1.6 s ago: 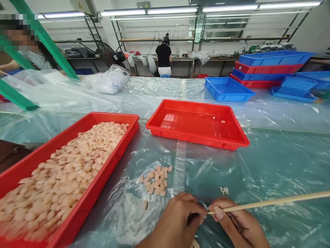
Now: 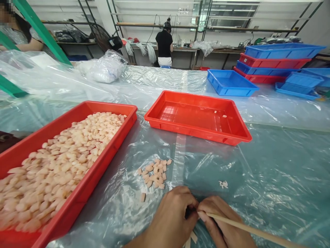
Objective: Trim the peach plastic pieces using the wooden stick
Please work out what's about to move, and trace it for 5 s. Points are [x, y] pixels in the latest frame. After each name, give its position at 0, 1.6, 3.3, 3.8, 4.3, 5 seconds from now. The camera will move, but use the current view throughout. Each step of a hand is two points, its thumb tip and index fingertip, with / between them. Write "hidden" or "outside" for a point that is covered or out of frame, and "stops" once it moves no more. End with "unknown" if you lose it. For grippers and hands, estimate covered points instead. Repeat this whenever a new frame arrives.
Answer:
wooden stick: [255, 231] [273, 210] hidden hidden hidden [246, 231]
peach plastic piece: hidden [201, 212] hidden [196, 194] [201, 199] [200, 202]
right hand: [203, 212]/[197, 220] [213, 207]/[208, 214] unknown

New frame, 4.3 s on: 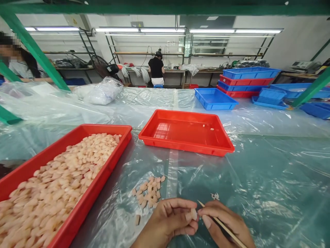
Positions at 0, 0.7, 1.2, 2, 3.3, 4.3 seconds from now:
wooden stick: hidden [236, 243] [233, 247] [234, 247] [243, 235] [237, 226]
peach plastic piece: [193, 214] [194, 218] [195, 220] [196, 220] [198, 222] hidden
left hand: [197, 212]/[197, 207] [201, 217]/[201, 214] [201, 216]/[200, 214] [206, 218]/[204, 216] [204, 220]/[203, 220] [161, 181]/[165, 177]

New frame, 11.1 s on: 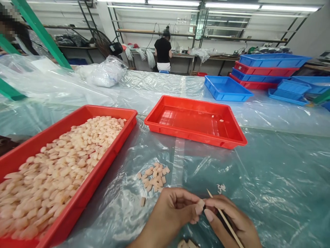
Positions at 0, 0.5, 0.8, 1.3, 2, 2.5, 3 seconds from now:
wooden stick: [233, 232] [234, 235] [238, 235] [251, 225] [240, 230] [235, 234] [232, 234]
peach plastic piece: [200, 205] [201, 211] [202, 212] [199, 201] [197, 212] [200, 214] [202, 215]
left hand: [210, 208]/[207, 208] [211, 214]/[207, 214] [212, 215]/[209, 215] [203, 197]/[206, 206] [190, 221]/[199, 219] [202, 215]/[202, 217] [207, 213]/[202, 209]
right hand: [205, 208]/[203, 208] [206, 214]/[202, 211] [210, 213]/[207, 215] [226, 191]/[222, 192] [214, 209]/[208, 205] [208, 216]/[204, 214] [207, 218]/[203, 210]

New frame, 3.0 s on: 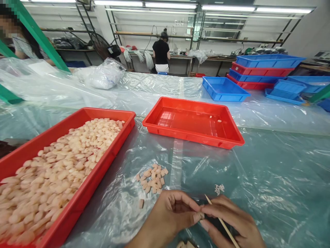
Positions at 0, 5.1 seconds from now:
peach plastic piece: [200, 216] [192, 237]
left hand: [205, 214]/[201, 210] [200, 202]/[201, 194]

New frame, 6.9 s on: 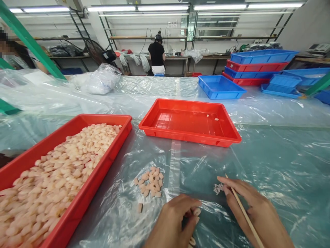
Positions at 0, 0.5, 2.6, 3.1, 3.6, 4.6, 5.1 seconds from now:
wooden stick: [250, 223] hidden [257, 220] [249, 238] [253, 231] [262, 216] [254, 227]
peach plastic piece: [196, 211] [195, 217] [196, 220] [195, 218] [195, 216] [194, 205] [195, 205]
left hand: [193, 215]/[205, 211] [193, 219]/[202, 219] [194, 220]/[201, 220] [191, 218]/[195, 225] [194, 218]/[201, 217] [197, 200]/[202, 197] [199, 204]/[203, 201]

